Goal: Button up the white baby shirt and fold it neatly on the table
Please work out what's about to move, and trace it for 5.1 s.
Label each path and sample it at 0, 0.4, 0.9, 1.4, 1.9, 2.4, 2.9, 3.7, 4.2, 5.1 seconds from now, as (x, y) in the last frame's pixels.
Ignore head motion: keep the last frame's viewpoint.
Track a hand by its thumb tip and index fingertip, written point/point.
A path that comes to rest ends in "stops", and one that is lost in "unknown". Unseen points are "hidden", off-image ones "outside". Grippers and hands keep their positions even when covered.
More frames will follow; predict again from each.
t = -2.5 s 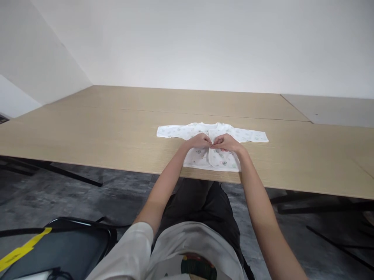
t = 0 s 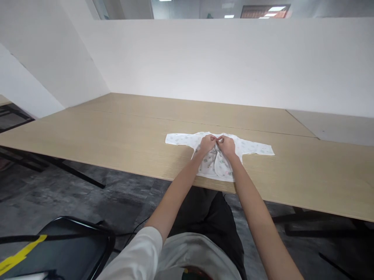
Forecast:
left hand: (216, 139)/(217, 140) (214, 140)/(215, 137) (212, 140)/(215, 136) (214, 139)/(216, 135) (214, 140)/(216, 138) (212, 142)/(213, 143) (214, 148)/(218, 148) (215, 147)/(218, 146) (215, 146)/(218, 141) (215, 157)/(219, 158)

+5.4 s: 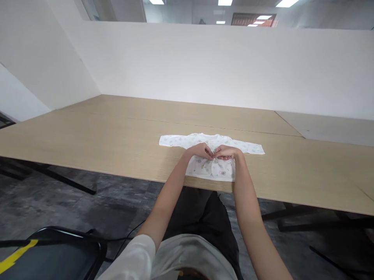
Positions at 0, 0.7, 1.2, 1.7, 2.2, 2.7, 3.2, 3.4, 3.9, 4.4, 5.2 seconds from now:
white patterned baby shirt: (212, 156) (211, 157) (211, 157) (211, 157) (211, 157) (211, 157) (210, 157) (211, 156) (209, 152) (209, 148) (209, 154)
left hand: (211, 160)/(213, 159) (209, 158)/(212, 154) (209, 157)/(212, 153) (210, 158)/(214, 153) (210, 159)/(212, 156) (209, 160)/(211, 156) (209, 162)/(210, 154) (194, 142)/(192, 137) (172, 125)/(170, 124) (160, 142)/(165, 142) (159, 152)/(159, 148)
right hand: (211, 160)/(217, 159) (213, 157)/(216, 158) (213, 158)/(213, 159) (212, 159)/(215, 159) (212, 160)/(214, 159) (211, 160)/(215, 158) (211, 159)/(216, 156) (229, 141)/(231, 142) (254, 135)/(252, 135) (266, 156)/(262, 157) (254, 156)/(255, 148)

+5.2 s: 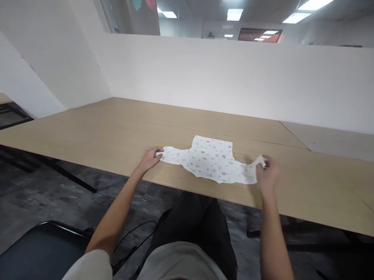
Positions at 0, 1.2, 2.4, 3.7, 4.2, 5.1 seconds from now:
right hand: (257, 165)/(259, 156) (193, 165)/(189, 161) (212, 157)/(211, 154) (226, 162)/(230, 167) stops

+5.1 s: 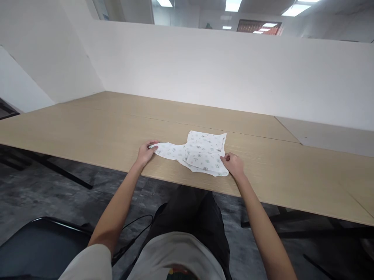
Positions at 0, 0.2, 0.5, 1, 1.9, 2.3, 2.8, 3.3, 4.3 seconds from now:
left hand: (158, 147)/(158, 143) (157, 147)/(158, 143) (157, 147)/(158, 143) (159, 143)/(159, 137) (216, 174)/(220, 167) (202, 160)/(205, 157) (178, 157)/(185, 156) (185, 160)/(191, 159) (189, 152)/(191, 152)
right hand: (222, 158)/(224, 160) (224, 158)/(224, 160) (227, 157)/(227, 159) (230, 154)/(230, 158) (232, 155)/(230, 158) (232, 155)/(230, 159) (236, 168)/(231, 162) (233, 173)/(227, 172) (232, 169)/(228, 168)

